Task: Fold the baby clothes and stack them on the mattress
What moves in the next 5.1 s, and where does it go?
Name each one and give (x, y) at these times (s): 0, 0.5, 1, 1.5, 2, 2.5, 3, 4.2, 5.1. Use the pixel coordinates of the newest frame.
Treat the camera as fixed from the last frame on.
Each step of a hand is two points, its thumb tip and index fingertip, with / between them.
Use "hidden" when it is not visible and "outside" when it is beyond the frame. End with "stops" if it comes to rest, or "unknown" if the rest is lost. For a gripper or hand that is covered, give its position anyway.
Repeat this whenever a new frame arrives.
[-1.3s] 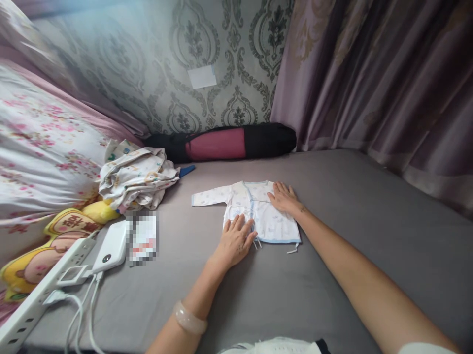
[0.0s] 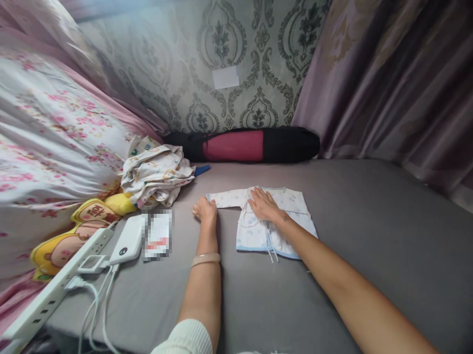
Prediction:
left hand: (212, 201)/(209, 202) (217, 183)/(215, 185) (245, 179)/(243, 183) (262, 190)/(262, 192) (241, 197)/(244, 190) (248, 208)/(251, 195) (263, 202)/(265, 192) (267, 203)/(262, 195) (263, 201)/(257, 193)

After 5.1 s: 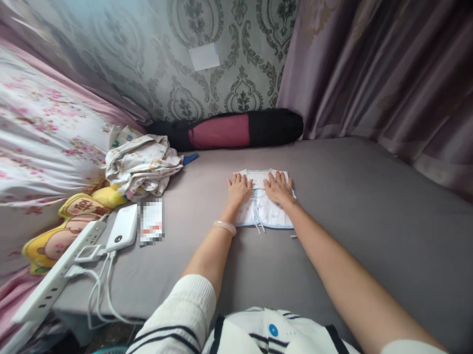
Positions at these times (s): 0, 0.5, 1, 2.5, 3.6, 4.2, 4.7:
white baby shirt with blue trim: (262, 199) (262, 199) (262, 199) (264, 201) (261, 185) stops
left hand: (251, 182)/(245, 176) (259, 209)/(256, 197) (257, 217)/(253, 202) (234, 226)/(236, 213) (234, 182)/(234, 180) (234, 176)/(233, 178) (232, 173)/(231, 177)
right hand: (266, 181)/(270, 174) (263, 206)/(259, 194) (261, 216)/(256, 203) (305, 226)/(292, 218) (290, 179)/(287, 176) (287, 175)/(287, 176) (288, 171)/(289, 176)

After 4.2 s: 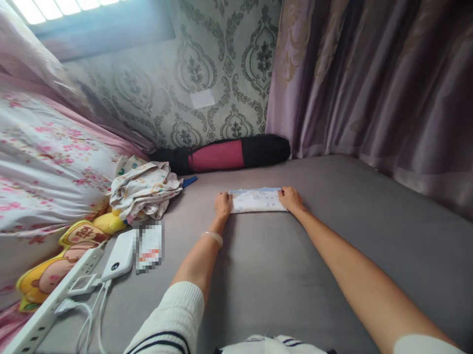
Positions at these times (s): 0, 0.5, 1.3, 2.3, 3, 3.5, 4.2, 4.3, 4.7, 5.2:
left hand: (230, 195)/(230, 197) (229, 193)/(228, 197) (251, 199)/(250, 194) (237, 198)/(231, 193) (246, 199)/(240, 194) (252, 198)/(247, 192) (252, 199)/(250, 193) (252, 200)/(250, 194) (240, 194)/(242, 192) (229, 194)/(233, 191)
right hand: (280, 192)/(280, 193) (281, 188)/(282, 192) (254, 202)/(252, 194) (272, 196)/(273, 189) (267, 198)/(269, 191) (260, 198)/(261, 191) (255, 200)/(253, 192) (255, 201)/(253, 194) (253, 199)/(252, 193) (245, 201)/(245, 193)

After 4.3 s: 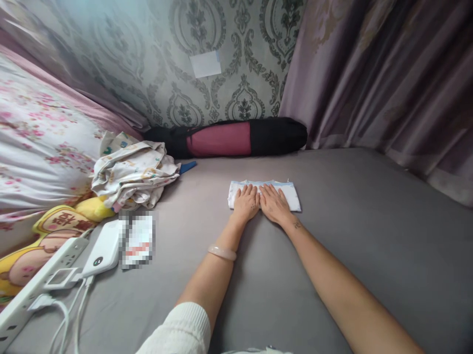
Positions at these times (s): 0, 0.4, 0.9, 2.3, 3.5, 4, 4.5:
left hand: (258, 195)/(256, 187) (245, 188)/(247, 184) (232, 185)/(236, 183) (218, 183)/(219, 183) (224, 183)/(228, 181) (238, 184)/(242, 181) (255, 194)/(255, 194)
right hand: (262, 197)/(260, 187) (259, 194)/(258, 187) (250, 195)/(250, 186) (229, 195)/(231, 185) (251, 194)/(251, 185) (253, 194)/(252, 185) (263, 196)/(262, 187)

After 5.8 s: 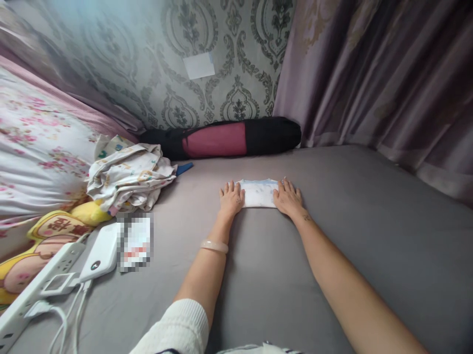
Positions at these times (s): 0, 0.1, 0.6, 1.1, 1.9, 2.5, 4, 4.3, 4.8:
white baby shirt with blue trim: (259, 194) (259, 194) (261, 194) (261, 186) (256, 218) stops
left hand: (243, 191)/(240, 185) (243, 190)/(240, 185) (236, 186)/(240, 182) (229, 174)/(234, 172) (224, 226)/(233, 224) (251, 209)/(252, 200) (246, 208)/(241, 198) (243, 207)/(238, 197) (237, 205)/(233, 194)
right hand: (276, 191)/(279, 183) (276, 189)/(278, 184) (280, 185)/(278, 182) (285, 176)/(282, 169) (296, 227)/(284, 222) (258, 208)/(254, 196) (262, 209)/(264, 197) (265, 207)/(268, 196) (273, 205)/(278, 194)

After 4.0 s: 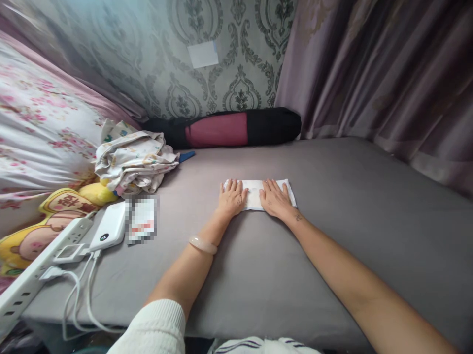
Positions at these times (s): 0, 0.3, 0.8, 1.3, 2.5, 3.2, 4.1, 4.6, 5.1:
left hand: (247, 190)/(242, 182) (244, 189)/(240, 182) (238, 187)/(234, 179) (237, 188)/(234, 181) (253, 194)/(250, 184) (242, 191)/(247, 186) (215, 183)/(218, 178) (214, 182)/(216, 178) (211, 182)/(214, 178)
right hand: (262, 191)/(264, 182) (265, 190)/(268, 181) (272, 188)/(278, 179) (276, 188)/(283, 180) (260, 193)/(263, 183) (252, 193)/(252, 182) (239, 191)/(242, 181) (231, 192)/(234, 182) (222, 192)/(226, 182)

